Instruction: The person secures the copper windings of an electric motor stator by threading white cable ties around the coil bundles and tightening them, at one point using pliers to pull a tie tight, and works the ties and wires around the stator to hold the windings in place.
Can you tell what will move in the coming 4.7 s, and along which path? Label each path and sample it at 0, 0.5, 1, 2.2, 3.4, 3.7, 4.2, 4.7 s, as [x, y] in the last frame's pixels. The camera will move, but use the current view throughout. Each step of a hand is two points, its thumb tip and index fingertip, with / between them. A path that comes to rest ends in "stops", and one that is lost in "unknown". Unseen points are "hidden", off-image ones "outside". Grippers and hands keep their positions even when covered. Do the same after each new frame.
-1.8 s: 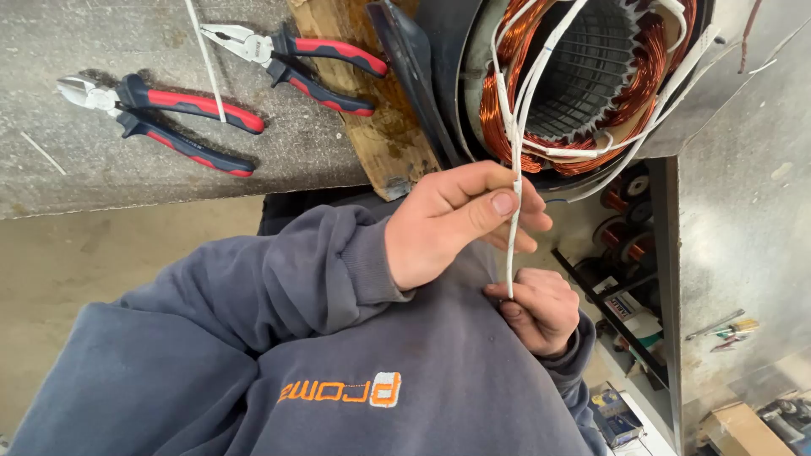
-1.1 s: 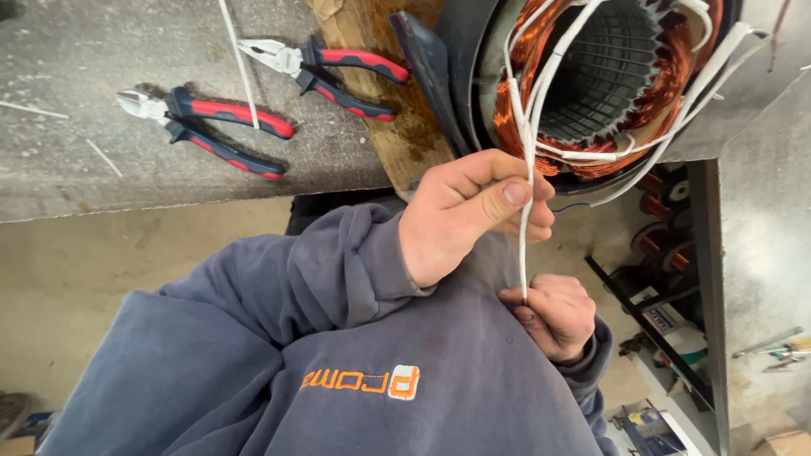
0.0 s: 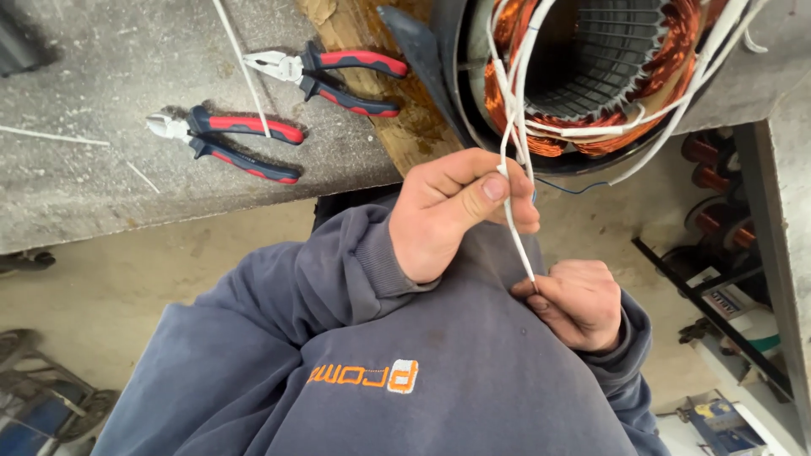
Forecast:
brown lead wire with white sleeve: [514, 233] [497, 228] [492, 232] [521, 240] [521, 224] [510, 226] [476, 158] [462, 144]
left hand: [496, 183]/[524, 187] [486, 163]/[496, 164] [484, 181]/[506, 191] [530, 215]/[532, 233] [527, 173]/[537, 192] [527, 186]/[538, 193] [475, 171]/[481, 172] [460, 159]/[462, 144]
right hand: [524, 295]/[523, 286] [519, 299]/[516, 290] [516, 300]/[515, 289] [527, 282]/[513, 271] [522, 289]/[508, 280] [511, 282]/[506, 266] [560, 313]/[550, 284] [713, 108]/[742, 67]

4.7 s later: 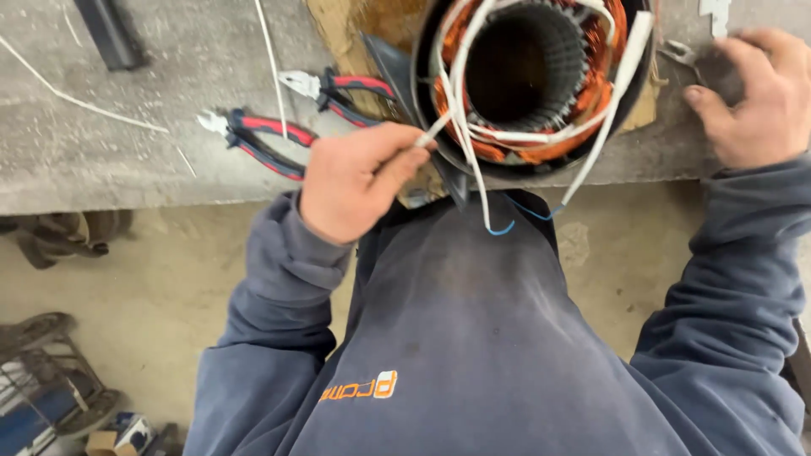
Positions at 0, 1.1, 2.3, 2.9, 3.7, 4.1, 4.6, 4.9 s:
brown lead wire with white sleeve: [424, 139] [427, 139] [420, 125] [418, 126] [415, 129] [412, 122] [389, 203] [400, 205]
metal needle-nose pliers: [691, 60] [618, 145] [474, 105] [474, 109] [459, 110] [452, 107] [458, 114] [477, 103]
left hand: [423, 153]/[425, 139] [424, 153]/[427, 125] [423, 140]/[418, 112] [419, 140]/[414, 112] [415, 144]/[411, 114] [409, 136]/[406, 110] [374, 226]/[371, 203] [369, 240]/[367, 216]
right hand: [702, 108]/[725, 65] [648, 119]/[617, 95] [527, 73]/[469, 52] [531, 78]/[466, 59] [493, 87]/[453, 66] [486, 83]/[445, 64] [470, 104]/[462, 72] [479, 95]/[471, 67]

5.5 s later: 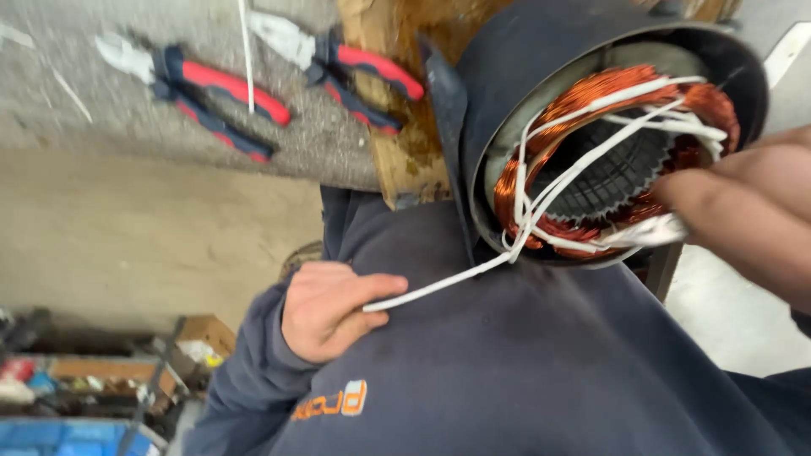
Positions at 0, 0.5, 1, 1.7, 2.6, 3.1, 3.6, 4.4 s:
brown lead wire with white sleeve: [437, 286] [452, 266] [449, 262] [448, 259] [419, 268] [465, 252] [464, 250] [471, 246]
metal needle-nose pliers: [661, 231] [582, 220] [559, 222] [551, 221] [571, 266] [542, 244] [536, 239] [517, 240]
left hand: [384, 316]/[395, 285] [393, 287]/[396, 268] [391, 276]/[391, 256] [391, 275]/[391, 257] [410, 284]/[418, 240] [460, 264]/[473, 242] [460, 265]/[472, 239] [462, 258]/[469, 241]
right hand: [674, 226]/[690, 176] [625, 188]/[583, 152] [622, 178]/[587, 153] [602, 182]/[560, 153] [617, 220]/[571, 196] [588, 213]/[582, 159] [586, 199]/[578, 151] [570, 209]/[569, 168]

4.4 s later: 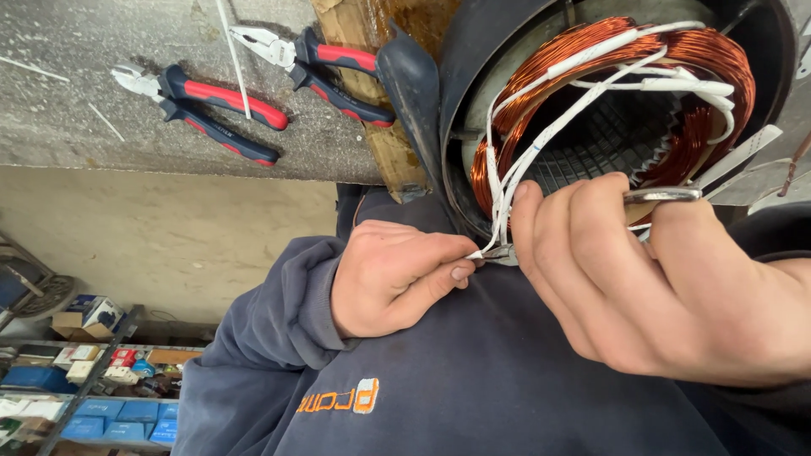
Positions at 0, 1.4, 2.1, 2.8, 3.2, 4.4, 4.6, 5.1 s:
brown lead wire with white sleeve: [474, 256] [420, 286] [423, 291] [428, 290] [444, 303] [533, 312] [532, 307] [509, 285]
metal needle-nose pliers: [509, 255] [536, 246] [542, 238] [577, 252] hidden outside outside hidden
left hand: [464, 270]/[472, 251] [390, 309]/[386, 283] [394, 332]/[382, 311] [394, 330]/[395, 296] [436, 316]/[433, 255] [514, 302]/[549, 232] [520, 300]/[552, 236] [426, 246]/[449, 246]
right hand: [573, 216]/[565, 170] [561, 210]/[610, 219] [563, 202]/[557, 182] [590, 230]/[562, 181] outside [651, 309]/[655, 291] [511, 315]/[527, 280] [532, 251]/[542, 245]

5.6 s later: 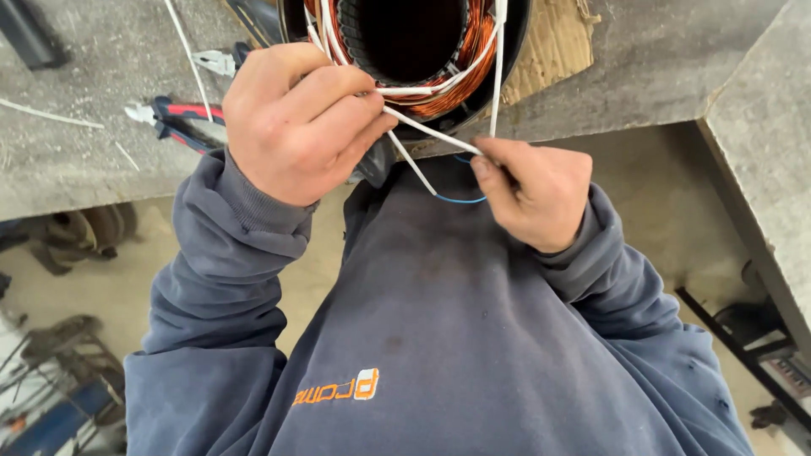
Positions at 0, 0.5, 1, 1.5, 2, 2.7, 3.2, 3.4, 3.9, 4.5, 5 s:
brown lead wire with white sleeve: [437, 134] [466, 133] [504, 110] [487, 125] [431, 131] [403, 137] [426, 175] [431, 174] [451, 164] [422, 175] [417, 179]
blue lead wire with white sleeve: [416, 168] [416, 168] [416, 168] [416, 168] [416, 168] [416, 168] [435, 180] [441, 179] [468, 171] [452, 179] [446, 184]
left hand: [379, 119]/[374, 100] [419, 132]/[426, 111] [454, 105]/[446, 102] [450, 112]/[431, 108] [376, 123]/[391, 93] [343, 166]/[363, 118] [380, 154]/[387, 140] [383, 155]/[390, 141] [368, 140]/[381, 126] [354, 124]/[378, 122] [371, 136]/[367, 122]
right hand: [478, 156]/[481, 142] [469, 160]/[492, 172] [510, 164]/[518, 145] [502, 191]/[501, 168] [488, 206]/[491, 171] [447, 185]/[457, 150] [470, 207]/[474, 191] [493, 209]/[496, 189] [564, 200]/[564, 181] [561, 264]/[500, 277] [491, 266]/[474, 252]

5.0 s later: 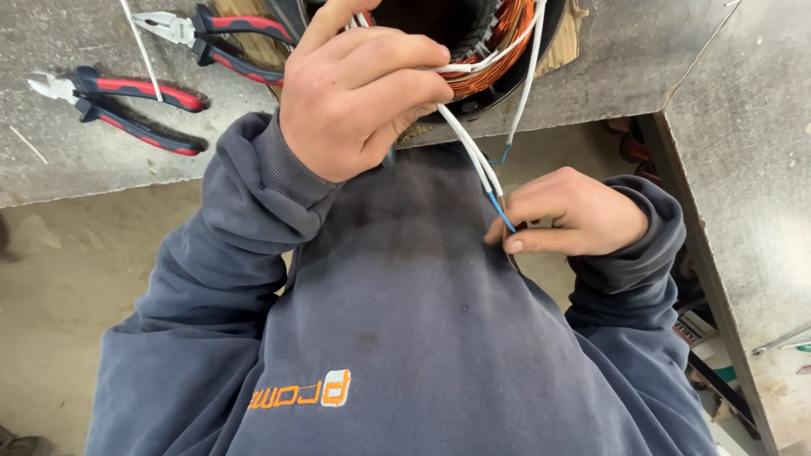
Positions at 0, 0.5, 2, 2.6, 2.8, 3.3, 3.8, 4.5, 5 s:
brown lead wire with white sleeve: [479, 155] [535, 65] [525, 116] [487, 172] [485, 172] [316, 185] [320, 172] [308, 166] [309, 175]
blue lead wire with white sleeve: [476, 165] [536, 99] [541, 139] [506, 177] [494, 192] [376, 154] [387, 138] [384, 123] [375, 133]
left hand: [430, 101]/[432, 85] [414, 75]/[430, 49] [415, 101]/[412, 81] [411, 112]/[409, 88] [396, 122]/[393, 106] [420, 163]/[419, 142] [436, 116]/[412, 88] [414, 114]/[389, 81] [402, 113]/[378, 82]
right hand: [511, 251]/[490, 236] [561, 109]/[561, 103] [543, 66]/[568, 67] [605, 77]/[612, 63] [604, 58]/[616, 36] [463, 103]/[432, 81] [460, 97]/[423, 92] [427, 95]/[392, 65] [424, 71]/[400, 65]

